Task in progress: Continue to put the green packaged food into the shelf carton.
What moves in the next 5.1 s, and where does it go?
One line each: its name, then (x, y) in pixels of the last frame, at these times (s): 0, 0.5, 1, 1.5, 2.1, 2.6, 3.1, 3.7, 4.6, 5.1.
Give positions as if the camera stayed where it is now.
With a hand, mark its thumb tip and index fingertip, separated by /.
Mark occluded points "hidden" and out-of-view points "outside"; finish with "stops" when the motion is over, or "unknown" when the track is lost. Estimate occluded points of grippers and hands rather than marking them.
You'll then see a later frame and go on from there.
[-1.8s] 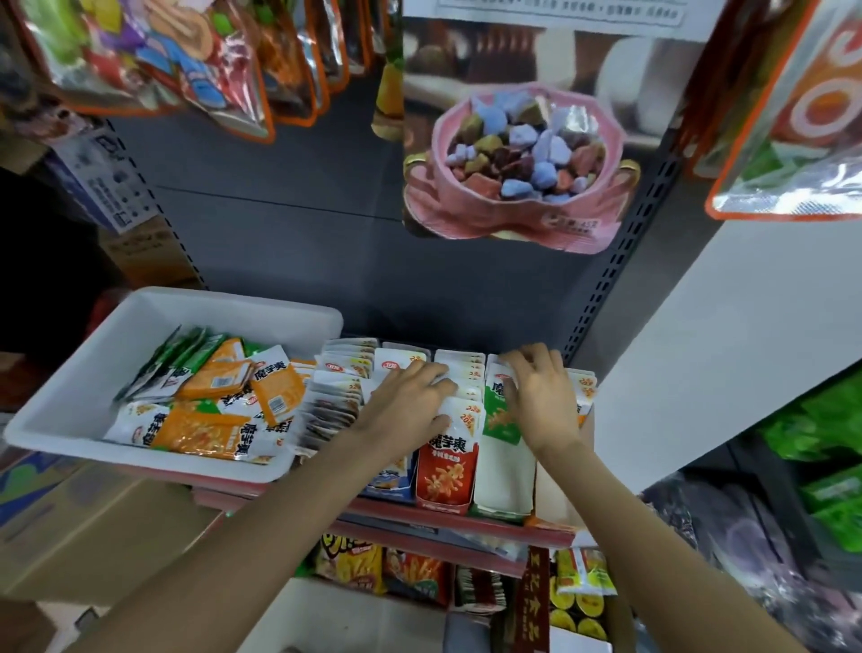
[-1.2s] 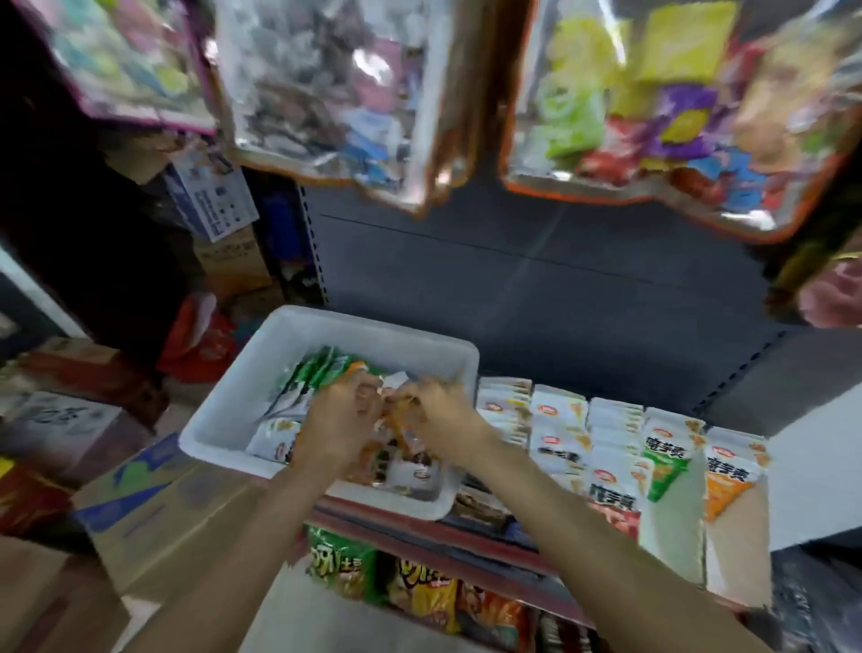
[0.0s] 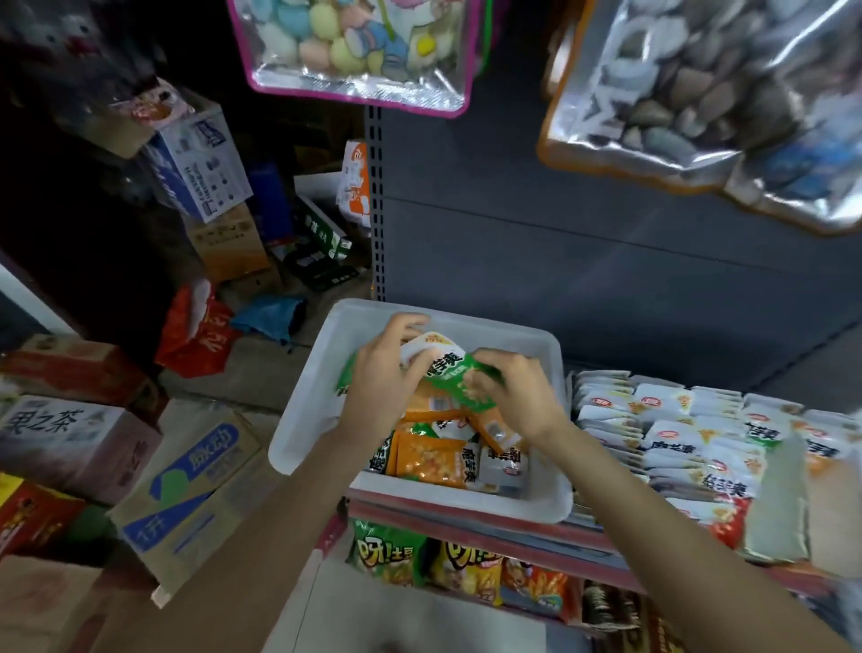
green and white snack packet: (447, 366) (778, 392) (805, 446) (768, 458) (762, 445) (762, 445) (762, 445) (762, 445) hidden hidden
green and white snack packet: hidden (359, 381) (359, 381) (359, 381) (359, 381) (359, 381) (359, 381) (559, 382) (807, 441) (775, 460)
left hand: (431, 344)/(426, 323) (768, 360)/(764, 358) (839, 408)/(838, 408) (783, 410)/(784, 400) (549, 387)/(551, 378) (367, 425)/(356, 393) (342, 401)/(351, 409) (545, 351)/(533, 337) (793, 398)/(790, 400) (765, 407)/(761, 394)
right hand: (469, 372)/(469, 384) (797, 401)/(802, 409) (835, 437)/(836, 441) (817, 427)/(799, 422) (596, 383)/(580, 377) (406, 419)/(417, 384) (407, 425)/(411, 396) (579, 368)/(595, 392) (843, 431)/outside (812, 433)/(795, 415)

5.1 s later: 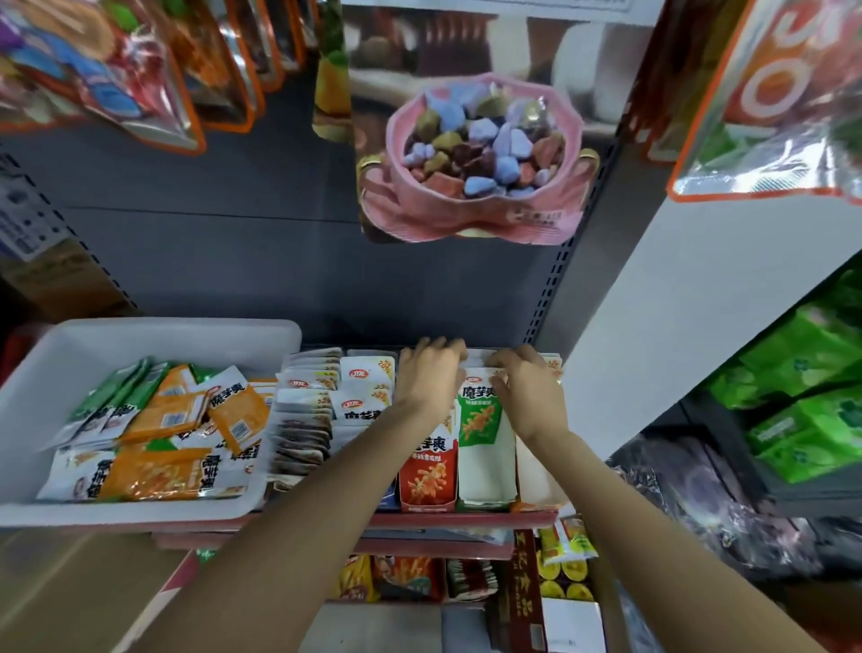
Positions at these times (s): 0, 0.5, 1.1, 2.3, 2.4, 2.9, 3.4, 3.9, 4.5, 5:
green and white snack packet: (92, 405) (92, 405) (92, 405) (403, 345) (448, 352) (485, 405) (481, 415) (478, 405) stops
green and white snack packet: (110, 407) (110, 407) (110, 407) (110, 407) (110, 407) (110, 407) (110, 407) (110, 407) (110, 407) (84, 397)
left hand: (460, 359)/(462, 348) (227, 367)/(231, 360) (73, 447)/(93, 413) (352, 313)/(357, 309) (401, 317)/(407, 317) (469, 355)/(471, 354) (454, 355)/(455, 343) (178, 385)/(191, 379) (61, 444)/(89, 407) (8, 398)/(40, 380)
right hand: (497, 376)/(489, 362) (272, 378)/(261, 366) (92, 441)/(107, 400) (409, 341)/(397, 339) (456, 349)/(448, 350) (510, 372)/(501, 367) (491, 371)/(486, 359) (248, 381)/(234, 374) (104, 444)/(110, 412) (91, 410)/(87, 355)

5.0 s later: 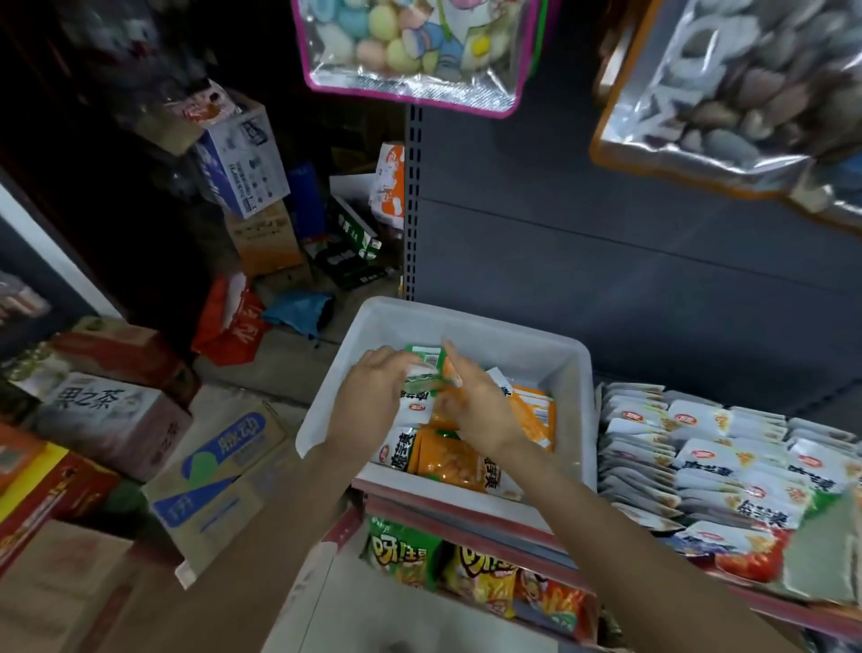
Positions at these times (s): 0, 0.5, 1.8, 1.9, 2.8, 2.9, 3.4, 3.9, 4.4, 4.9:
green and white snack packet: (423, 377) (685, 383) (815, 498) (826, 503) (819, 489) (819, 489) (819, 489) (819, 489) (819, 489) hidden
green and white snack packet: (419, 382) (419, 382) (419, 382) (419, 382) (419, 382) (419, 382) (453, 390) (744, 397) outside (828, 508)
left hand: (394, 370)/(416, 359) (671, 353)/(683, 335) (829, 442)/(825, 424) (826, 435)/(820, 414) (419, 433)/(412, 389) (416, 423)/(411, 385) (426, 361)/(439, 358) (715, 366)/(720, 363) outside (816, 450)/(819, 437)
right hand: (442, 394)/(441, 342) (707, 392)/(701, 392) outside/(849, 444) (853, 461)/(834, 432) (447, 442)/(449, 399) (444, 444)/(449, 404) (481, 390)/(480, 349) (769, 401)/(769, 410) outside outside/(845, 467)

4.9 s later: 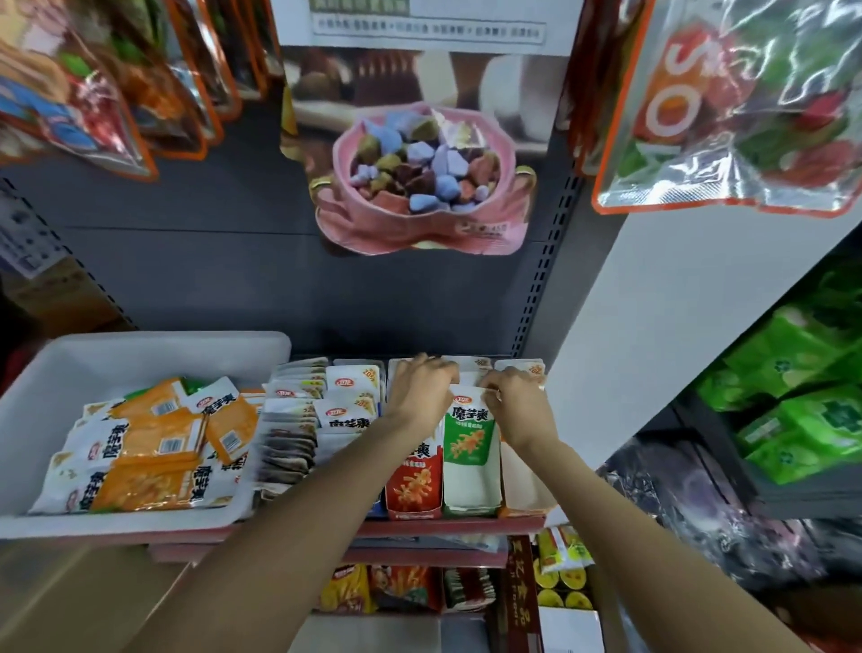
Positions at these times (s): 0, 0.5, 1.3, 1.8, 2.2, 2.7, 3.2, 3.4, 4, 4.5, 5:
green and white snack packet: hidden (127, 399) (127, 399) (141, 392) (95, 374) (104, 390) (384, 356) (454, 371) (470, 423) (456, 440) (456, 440)
left hand: (448, 381)/(457, 368) (304, 384)/(308, 371) (92, 439)/(92, 425) (96, 407)/(93, 410) (49, 378)/(59, 381) (39, 365)/(59, 370) (341, 335)/(355, 335) (415, 339)/(430, 339) (458, 373)/(477, 366) (372, 370)/(377, 360) (120, 425)/(118, 408)
right hand: (492, 392)/(481, 388) (351, 380)/(339, 369) (124, 461)/(111, 425) (150, 460)/(153, 443) (139, 466)/(130, 425) (136, 393)/(144, 346) (392, 364)/(396, 372) (460, 374)/(470, 380) (491, 393)/(489, 389) (415, 374)/(409, 364) (155, 427)/(160, 395)

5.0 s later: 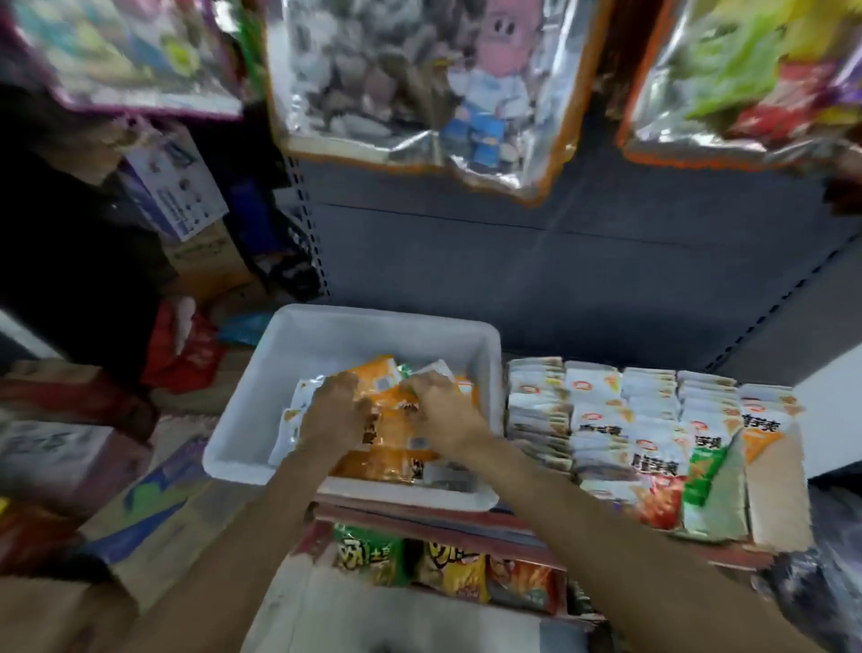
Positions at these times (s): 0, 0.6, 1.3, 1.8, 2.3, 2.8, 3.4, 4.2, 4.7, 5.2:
green and white snack packet: hidden (369, 369) (373, 372) (383, 360) (444, 330) (727, 383) (735, 461) (709, 461) stops
left hand: (364, 397)/(354, 380) (356, 465)/(353, 386) (358, 465)/(345, 395) (360, 467)/(340, 392) (417, 339)/(416, 339) (706, 348)/(716, 343) (752, 412)/(754, 405) (594, 389)/(593, 375) (389, 436)/(370, 372) (355, 458)/(345, 382)
right hand: (409, 405)/(403, 374) (377, 424)/(374, 408) (405, 381)/(402, 362) (413, 329)/(416, 329) (502, 362)/(501, 334) (741, 414)/(761, 416) (759, 436)/(756, 412) (642, 409)/(622, 394) (402, 415)/(408, 375) (378, 426)/(401, 356)

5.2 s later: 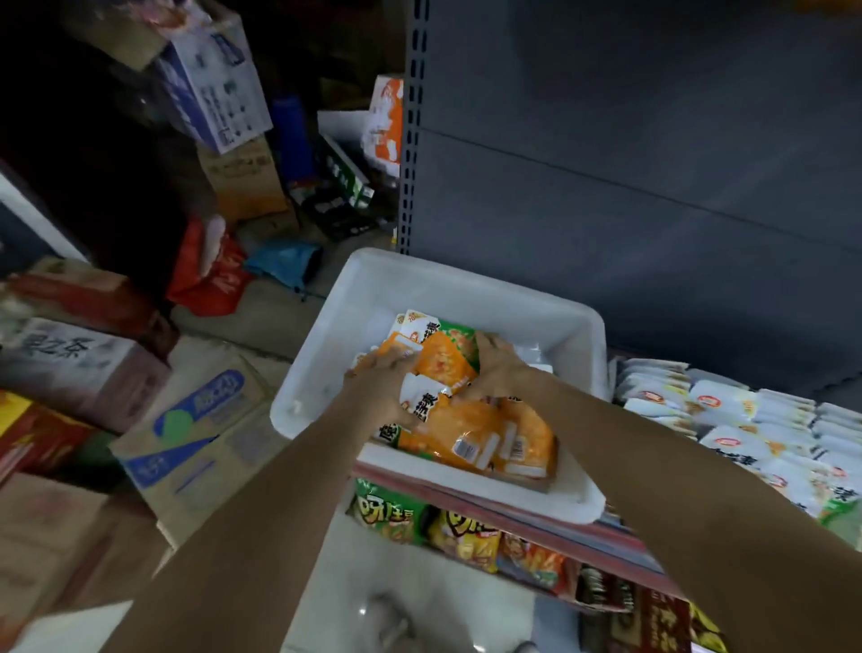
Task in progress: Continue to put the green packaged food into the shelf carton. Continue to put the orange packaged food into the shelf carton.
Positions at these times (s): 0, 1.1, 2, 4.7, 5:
green and white snack packet: (442, 335) (452, 319) outside (837, 531) (837, 531)
orange and white snack packet: (453, 420) (453, 420) (453, 420) (455, 417) (559, 363)
left hand: (426, 433)/(419, 347) (427, 430)/(416, 347) (839, 385)/(841, 373) (416, 379)/(416, 351) (535, 331)/(529, 339)
right hand: (451, 401)/(479, 326) (501, 321)/(485, 315) outside (503, 412)/(476, 410) (612, 389)/(598, 391)

